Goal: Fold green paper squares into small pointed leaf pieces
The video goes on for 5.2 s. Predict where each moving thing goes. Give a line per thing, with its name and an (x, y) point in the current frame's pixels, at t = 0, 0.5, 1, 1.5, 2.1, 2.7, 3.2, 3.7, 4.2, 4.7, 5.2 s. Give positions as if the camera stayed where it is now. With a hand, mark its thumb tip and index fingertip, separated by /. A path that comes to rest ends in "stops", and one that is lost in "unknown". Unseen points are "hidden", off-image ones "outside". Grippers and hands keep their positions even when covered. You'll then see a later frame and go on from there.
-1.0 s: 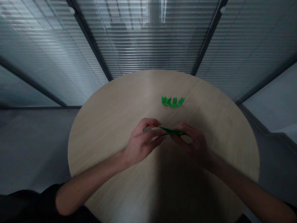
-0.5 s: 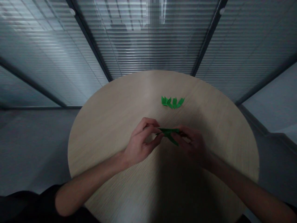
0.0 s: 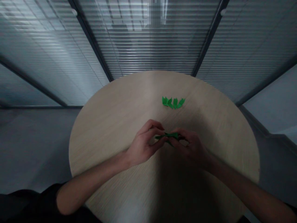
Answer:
green folded paper: (169, 136) (171, 134) (171, 131) (171, 135) (167, 131) (167, 131) (166, 131) (164, 130) (165, 134) (164, 135) (165, 138)
left hand: (164, 138)/(166, 138) (164, 134)/(163, 138) (156, 125)/(160, 131) (165, 142)/(171, 138) (164, 139)/(165, 128) (164, 144)/(164, 130) (163, 136)/(160, 135) (160, 133)/(163, 130) (160, 134)/(166, 134) (166, 141)/(168, 141) (167, 142)/(168, 142)
right hand: (168, 139)/(169, 142) (170, 135)/(172, 140) (172, 129)/(174, 137) (170, 133)/(173, 142) (170, 132)/(168, 135) (170, 132)/(168, 134) (168, 136)/(167, 136) (169, 138)/(164, 133) (171, 136)/(168, 130) (169, 140)/(167, 135) (173, 139)/(170, 136)

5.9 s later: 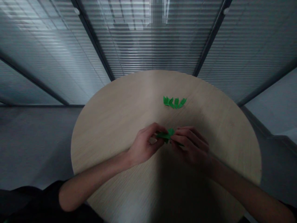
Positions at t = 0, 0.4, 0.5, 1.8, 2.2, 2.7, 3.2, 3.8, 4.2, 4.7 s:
green folded paper: (168, 136) (167, 135) (168, 136) (171, 132) (172, 132) (173, 132) (174, 134) stops
right hand: (173, 142)/(169, 142) (172, 141)/(168, 135) (173, 139)/(169, 134) (174, 135)/(172, 134) (174, 134)/(174, 133) (175, 134)/(175, 134) (176, 133)/(176, 134) (175, 133)/(177, 135) (175, 133)/(178, 135) (177, 133)/(179, 135)

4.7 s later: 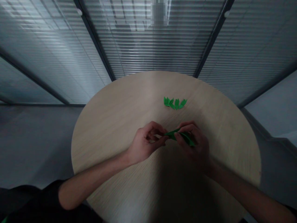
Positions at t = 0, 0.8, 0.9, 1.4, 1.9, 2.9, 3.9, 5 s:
left hand: (169, 139)/(164, 134) (172, 142)/(169, 135) (173, 141)/(172, 139) (171, 139)/(173, 140) (172, 140)/(173, 141) (168, 140)/(169, 139) (167, 137)/(170, 134) (167, 136)/(170, 135)

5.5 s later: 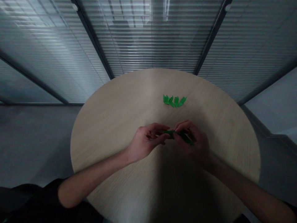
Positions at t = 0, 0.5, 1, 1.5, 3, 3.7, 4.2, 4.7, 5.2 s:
left hand: (169, 136)/(170, 131) (169, 134)/(170, 135) (168, 136)/(168, 136) (169, 136)/(169, 134) (166, 134)/(165, 136) (167, 137)/(166, 136) (167, 133)/(164, 134) stops
right hand: (175, 134)/(177, 134) (174, 133)/(176, 134) (172, 134)/(173, 135) (171, 134)/(172, 137) (170, 135)/(170, 136) (169, 135)/(169, 136) (172, 133)/(175, 129) (170, 132)/(172, 134) (170, 133)/(172, 135)

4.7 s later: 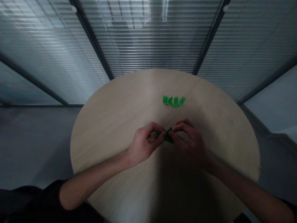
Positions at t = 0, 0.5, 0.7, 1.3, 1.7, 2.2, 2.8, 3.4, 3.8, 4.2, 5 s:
green folded paper: (168, 135) (167, 135) (167, 135) (168, 135) (167, 134) (163, 136) (162, 137) (161, 136) (159, 135) stops
left hand: (165, 134)/(164, 135) (166, 135)/(163, 136) (166, 136)/(163, 137) (167, 135)/(163, 135) (166, 134)/(160, 134) (165, 141)/(167, 134) (167, 141)/(167, 137) (167, 141)/(167, 136) (168, 139)/(164, 136) (167, 138)/(163, 135) (165, 137)/(159, 136)

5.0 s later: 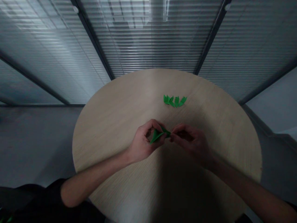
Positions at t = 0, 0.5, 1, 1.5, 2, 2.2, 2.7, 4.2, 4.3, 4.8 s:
green folded paper: (159, 134) (158, 133) (157, 132) (157, 133) (159, 134) (158, 134) (158, 134) (159, 136) (161, 135) (164, 138)
left hand: (166, 136)/(160, 135) (166, 136)/(159, 134) (165, 135)/(159, 133) (167, 136)/(161, 134) (167, 137)/(163, 134) (167, 137)/(161, 135) (166, 135)/(160, 134) (168, 138)/(163, 135) (168, 137)/(164, 133) (168, 142)/(167, 135)

